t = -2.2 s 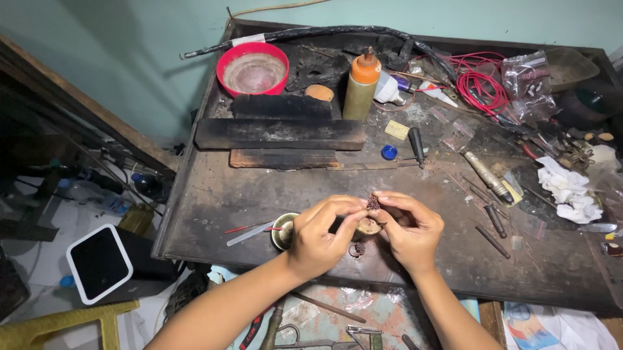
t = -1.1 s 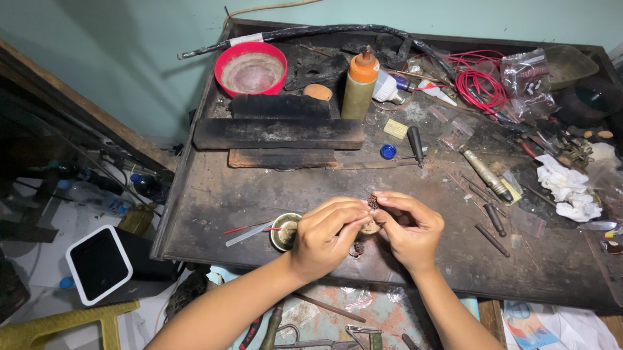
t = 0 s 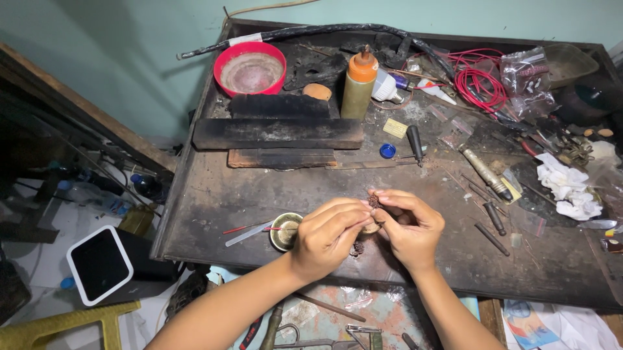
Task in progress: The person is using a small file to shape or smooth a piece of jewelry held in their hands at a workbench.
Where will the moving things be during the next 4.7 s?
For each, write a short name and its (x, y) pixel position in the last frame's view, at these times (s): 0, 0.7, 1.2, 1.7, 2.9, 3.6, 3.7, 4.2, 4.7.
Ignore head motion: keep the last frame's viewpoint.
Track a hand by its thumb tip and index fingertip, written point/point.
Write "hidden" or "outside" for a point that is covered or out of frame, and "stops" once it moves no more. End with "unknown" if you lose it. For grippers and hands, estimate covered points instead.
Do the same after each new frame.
left hand: (370, 216)/(370, 217) (371, 215)/(371, 216) (351, 200)/(349, 202) (355, 203)/(354, 203) (356, 203)/(354, 203) (355, 198)/(355, 201) (358, 200)/(358, 203) (362, 204)/(364, 206) (360, 204)/(364, 206)
right hand: (366, 206)/(378, 201) (366, 205)/(377, 200) (377, 206)/(393, 189) (379, 203)/(390, 192) (378, 203)/(388, 188) (370, 207)/(383, 196) stops

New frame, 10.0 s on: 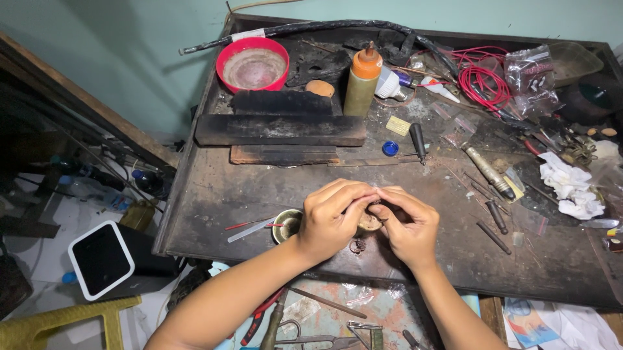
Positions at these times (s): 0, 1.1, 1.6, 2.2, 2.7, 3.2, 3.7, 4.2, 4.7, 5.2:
ornate copper-colored ring: (377, 199) (378, 195) (377, 195) (388, 185) (391, 214) hidden hidden hidden hidden hidden
ornate copper-colored ring: (358, 245) (362, 244) (366, 252) (368, 186) (368, 187) (379, 188) stops
left hand: (373, 192)/(376, 195) (360, 252)/(353, 251) (362, 254)/(367, 246) (361, 192)/(366, 179) (362, 191)/(364, 180) (357, 176)/(358, 168) (362, 180)/(363, 174) (368, 185)/(370, 184) (367, 191)/(373, 193) (364, 194)/(374, 197)
right hand: (370, 203)/(375, 192) (377, 203)/(384, 191) (376, 202)/(384, 183) (384, 191)/(393, 177) (392, 191)/(395, 172) (377, 196)/(384, 181) (372, 196)/(379, 178) (373, 196)/(382, 179) (375, 196)/(382, 186) (371, 195)/(378, 190)

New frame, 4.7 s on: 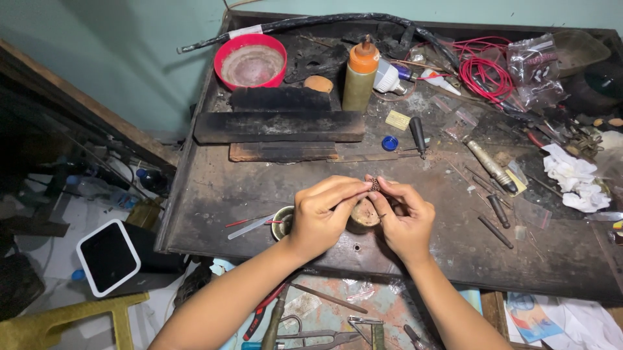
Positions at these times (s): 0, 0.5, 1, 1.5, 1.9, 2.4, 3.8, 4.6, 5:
right hand: (373, 191)/(379, 182) (369, 191)/(375, 186) (370, 191)/(377, 185) (367, 192)/(377, 187) (368, 195)/(379, 194) (367, 194)/(378, 196) (366, 193)/(374, 181) stops

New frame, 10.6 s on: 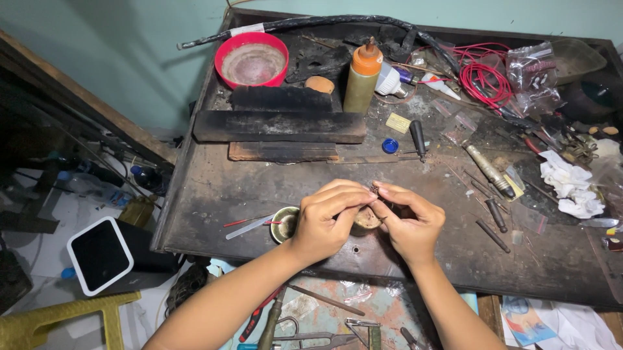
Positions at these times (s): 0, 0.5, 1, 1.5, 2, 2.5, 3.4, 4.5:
left hand: (363, 196)/(373, 202) (365, 198)/(372, 201) (365, 198)/(374, 202) (358, 190)/(365, 190) (362, 193)/(368, 194) (365, 195)/(371, 197) (364, 197)/(373, 200) (365, 194)/(369, 193)

